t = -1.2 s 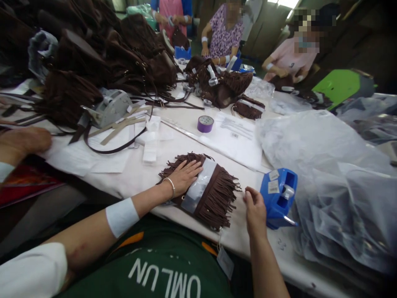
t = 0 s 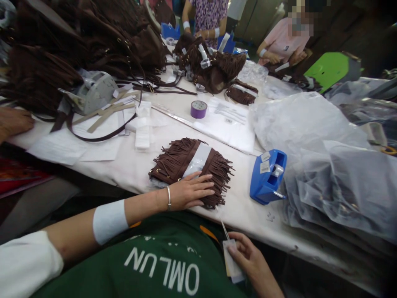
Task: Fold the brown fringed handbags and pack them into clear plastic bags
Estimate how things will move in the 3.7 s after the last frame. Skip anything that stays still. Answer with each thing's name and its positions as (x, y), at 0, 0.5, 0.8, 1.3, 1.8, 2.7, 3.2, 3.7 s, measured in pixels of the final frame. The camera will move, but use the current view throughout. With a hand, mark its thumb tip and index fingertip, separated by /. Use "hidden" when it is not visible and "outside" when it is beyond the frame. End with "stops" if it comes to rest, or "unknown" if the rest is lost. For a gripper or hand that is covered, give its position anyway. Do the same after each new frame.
brown fringed handbag: (194, 170) (193, 172) (193, 170) (191, 172) (191, 170) (195, 157) stops
left hand: (204, 204)/(214, 194) (177, 166)/(177, 152) (193, 159)/(196, 146) (204, 139)/(206, 138) (185, 138)/(178, 144) (212, 133)/(213, 134) (214, 129)/(213, 130) (230, 127)/(223, 126)
right hand: (233, 244)/(231, 235) (211, 168)/(215, 156) (203, 168)/(212, 153) (194, 171)/(203, 157) (194, 170)/(203, 156) unknown

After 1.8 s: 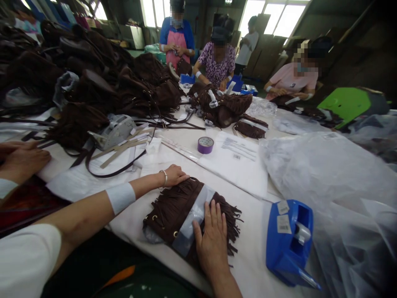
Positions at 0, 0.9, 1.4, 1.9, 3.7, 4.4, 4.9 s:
brown fringed handbag: (192, 220) (198, 203) stops
clear plastic bag: (236, 161) (237, 159) (236, 160) (238, 161) (230, 168) (211, 164) (209, 194)
left hand: (189, 177)/(182, 183) (219, 171)/(221, 172) (222, 166)/(221, 167) (239, 169)/(231, 167) (202, 162)/(203, 166) (190, 181)/(184, 186) (168, 192)/(174, 189)

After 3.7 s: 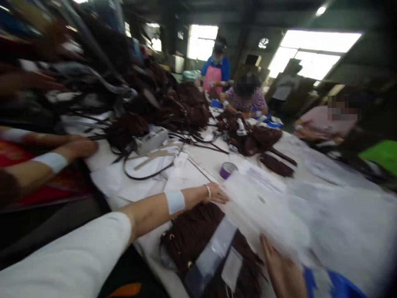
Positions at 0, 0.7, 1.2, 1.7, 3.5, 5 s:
brown fringed handbag: (211, 252) (211, 252) (211, 252) (211, 252) (211, 252) (230, 228)
clear plastic bag: (264, 207) (240, 194) (236, 228) (230, 236) outside (238, 275)
left hand: (235, 191)/(233, 195) (215, 206)/(208, 209) (193, 211)/(198, 210) (186, 220)/(190, 220) (168, 289)/(170, 292) (167, 243)/(194, 250)

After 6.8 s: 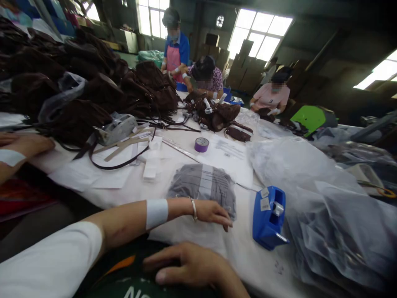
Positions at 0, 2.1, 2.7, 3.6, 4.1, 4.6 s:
clear plastic bag: (201, 203) (203, 191) (207, 193) (205, 181) (203, 192) (205, 201)
small white desiccant packet: hidden (299, 179) hidden hidden hidden (230, 224)
left hand: (227, 215)/(226, 219) (183, 216)/(195, 211) (208, 200)/(203, 211) (206, 194)/(207, 202) (204, 192)/(207, 202) (204, 235)/(205, 237)
right hand: (163, 269)/(152, 253) (302, 175)/(295, 180) (232, 200)/(226, 203) unknown

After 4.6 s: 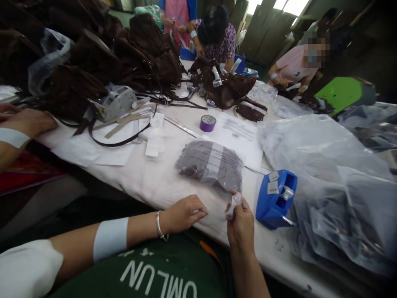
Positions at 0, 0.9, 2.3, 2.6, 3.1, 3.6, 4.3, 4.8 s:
clear plastic bag: (208, 182) (212, 176) (206, 181) (206, 183) (202, 191) (206, 191) (202, 189) (201, 188)
left hand: (206, 215)/(206, 216) (196, 201)/(204, 198) (159, 190)/(178, 194) (164, 186)/(171, 185) (168, 178)/(164, 181) (204, 189)/(199, 189) stops
right hand: (238, 196)/(234, 191) (203, 167)/(210, 157) (244, 224)/(226, 212) (233, 225)/(226, 214) (229, 214)/(228, 217) (239, 210)/(238, 221) (294, 226)/(285, 222) (301, 221)/(317, 217)

